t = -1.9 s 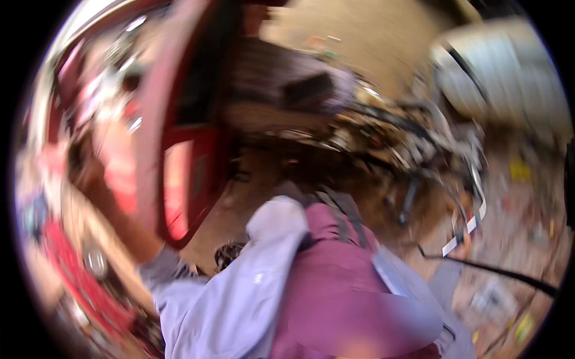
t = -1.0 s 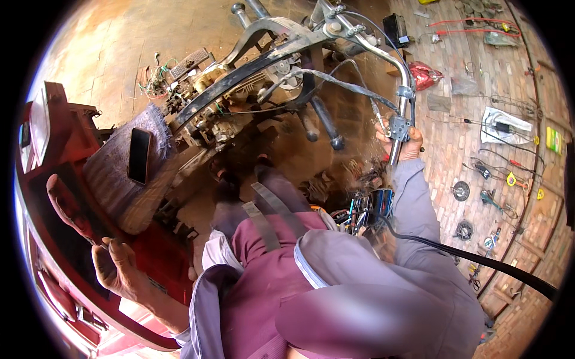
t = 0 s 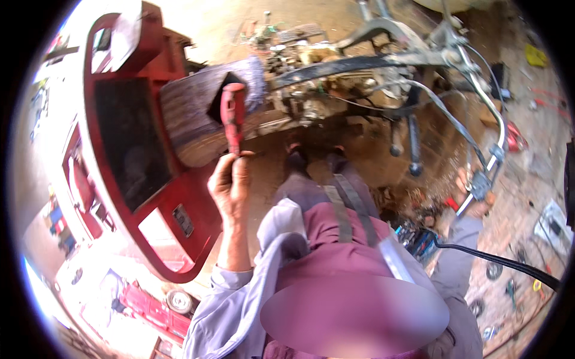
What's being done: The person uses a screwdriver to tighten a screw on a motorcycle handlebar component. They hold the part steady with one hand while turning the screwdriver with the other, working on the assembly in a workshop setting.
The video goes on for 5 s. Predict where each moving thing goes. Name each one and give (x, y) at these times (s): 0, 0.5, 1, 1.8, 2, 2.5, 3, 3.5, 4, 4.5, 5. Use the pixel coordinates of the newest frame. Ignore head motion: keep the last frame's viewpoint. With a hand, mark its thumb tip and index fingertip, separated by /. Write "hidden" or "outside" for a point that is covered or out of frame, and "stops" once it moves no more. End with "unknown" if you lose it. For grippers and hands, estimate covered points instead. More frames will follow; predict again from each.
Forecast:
red-handled screwdriver: (234, 133) (222, 129) (207, 89) (201, 89) (182, 77) (420, 97) (470, 140) (465, 149) (466, 150) stops
black handlebar switch housing with red button: (480, 185) (482, 183) (485, 185) (474, 183) (473, 182) (467, 178) (473, 179) (469, 179) (470, 179) (470, 180) (464, 184)
left hand: (240, 158)/(246, 155) (232, 149)/(231, 151) (205, 107)/(204, 101) (196, 102)/(192, 100) (186, 97)/(184, 97) (426, 139)/(423, 131) (470, 171)/(468, 163) (462, 176)/(461, 167) (465, 176)/(464, 168) (464, 179)/(459, 171) (465, 181)/(462, 172)
right hand: (490, 199)/(476, 165) (492, 194)/(476, 165) (494, 198)/(479, 168) (484, 192)/(470, 166) (481, 189)/(468, 164) (464, 180)/(459, 172) (464, 182)/(458, 171) (464, 182)/(459, 167) (463, 182)/(456, 169) (474, 191)/(458, 166) (473, 182)/(458, 163)

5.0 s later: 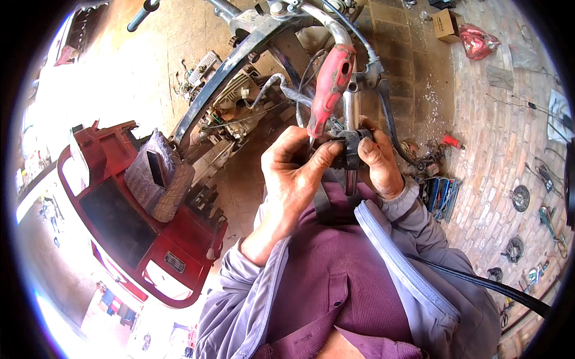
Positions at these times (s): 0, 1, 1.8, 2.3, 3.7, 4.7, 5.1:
red-handled screwdriver: (321, 114) (320, 121) (318, 123) (309, 129) (332, 129) (316, 116) (229, 119)
left hand: (338, 148)/(329, 139) (337, 155)/(323, 138) (344, 165)/(321, 137) (339, 164)/(315, 142) (349, 166)/(331, 140) (315, 146)/(325, 133) (259, 173)/(237, 130)
right hand: (363, 139)/(350, 120) (347, 168)/(351, 120) (353, 165)/(355, 121) (352, 164)/(353, 122) (355, 164)/(351, 121) (334, 148)/(349, 119) (334, 148)/(350, 130)

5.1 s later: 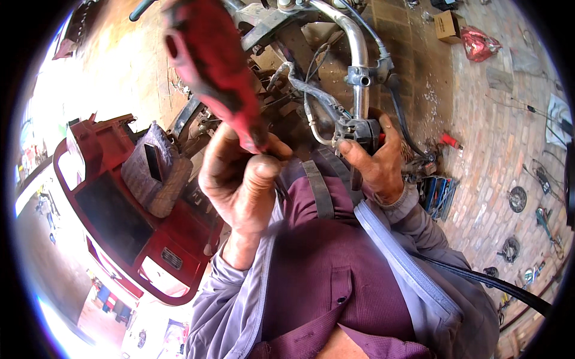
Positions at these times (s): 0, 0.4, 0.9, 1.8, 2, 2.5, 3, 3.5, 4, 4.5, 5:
red-handled screwdriver: (238, 108) (211, 140) (226, 141) (235, 155) (232, 154) (228, 143) (233, 154) (232, 153) (239, 155) (237, 153) (233, 143)
black handlebar switch housing with red button: (360, 134) (366, 132) (368, 134) (369, 133) (369, 133) (369, 134) (373, 133) (368, 134) (366, 134) stops
left hand: (270, 164)/(246, 120) (222, 136)/(208, 121) (241, 137)/(230, 123) (261, 150)/(232, 132) (251, 151)/(225, 127) (212, 154)/(197, 131) (165, 171)/(187, 140) (149, 190)/(166, 145) (173, 178)/(174, 145) (196, 172)/(183, 147) (168, 157)/(167, 127)
right hand: (340, 142)/(355, 125) (346, 143)/(358, 123) (354, 143)/(361, 118) unknown

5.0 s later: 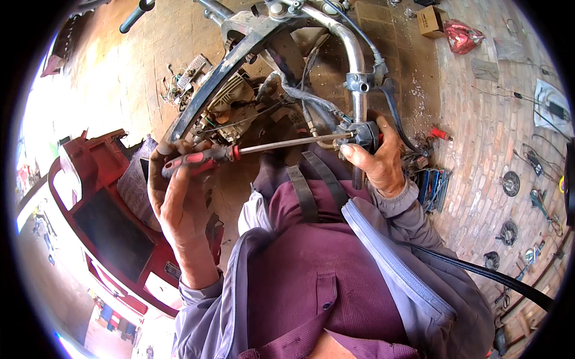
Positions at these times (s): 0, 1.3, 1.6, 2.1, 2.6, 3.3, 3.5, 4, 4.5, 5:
red-handled screwdriver: (239, 153) (240, 160) (239, 158) (239, 166) (240, 160) (240, 161) (239, 163) (242, 171) stops
left hand: (175, 170)/(171, 140) (178, 183)/(180, 164) (169, 165)/(181, 150) (194, 194)/(197, 166) (205, 185)/(197, 161) (196, 165)/(203, 154) (202, 177)/(203, 163) (211, 185)/(212, 173) (212, 188)/(211, 170) (216, 188)/(213, 170)
right hand: (346, 147)/(355, 128) (347, 142)/(358, 131) (345, 142)/(360, 134) (346, 142)/(359, 133) (346, 142)/(360, 132) (345, 143)/(361, 134) (344, 144)/(361, 135) (343, 143)/(358, 134) (346, 147)/(356, 131) (360, 142)/(352, 126)

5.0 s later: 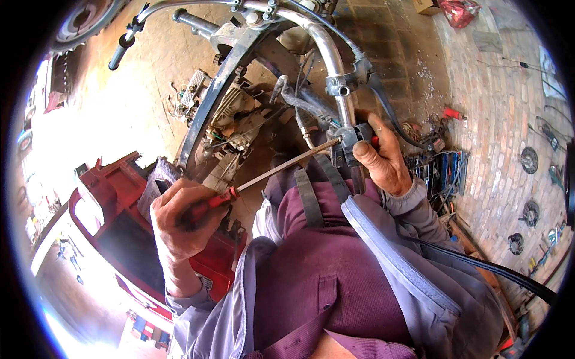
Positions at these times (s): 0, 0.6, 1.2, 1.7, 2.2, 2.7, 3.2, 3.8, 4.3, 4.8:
left hand: (219, 208)/(212, 194) (219, 207)/(213, 192) (220, 196)/(212, 181) (224, 206)/(218, 189) (220, 196)/(212, 179) (217, 195)/(213, 177) (221, 196)/(218, 173) (226, 193)/(219, 180) (229, 191)/(223, 180) (208, 215)/(225, 173)
right hand: (352, 146)/(347, 128) (346, 158)/(348, 119) (353, 155)/(348, 118) (342, 159)/(347, 120) (335, 180)/(344, 120) (338, 172)/(345, 118) (337, 174)/(343, 120) (336, 176)/(345, 119) (332, 152)/(344, 123) (334, 146)/(345, 125)

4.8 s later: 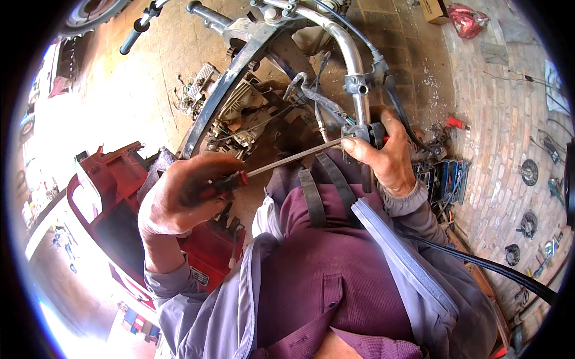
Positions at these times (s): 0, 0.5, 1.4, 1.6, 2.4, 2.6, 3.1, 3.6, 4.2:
red-handled screwdriver: (251, 174) (245, 152) (244, 154) (245, 153) (243, 155) (244, 157) (246, 162) (248, 161) (252, 172)
left hand: (215, 205)/(235, 163) (159, 151)/(177, 145) (167, 172)/(162, 151) (176, 170)/(168, 139) (178, 165)/(167, 144) (178, 170)/(173, 149) (172, 176)/(191, 163) (187, 175)/(196, 157) (199, 174)/(206, 168)

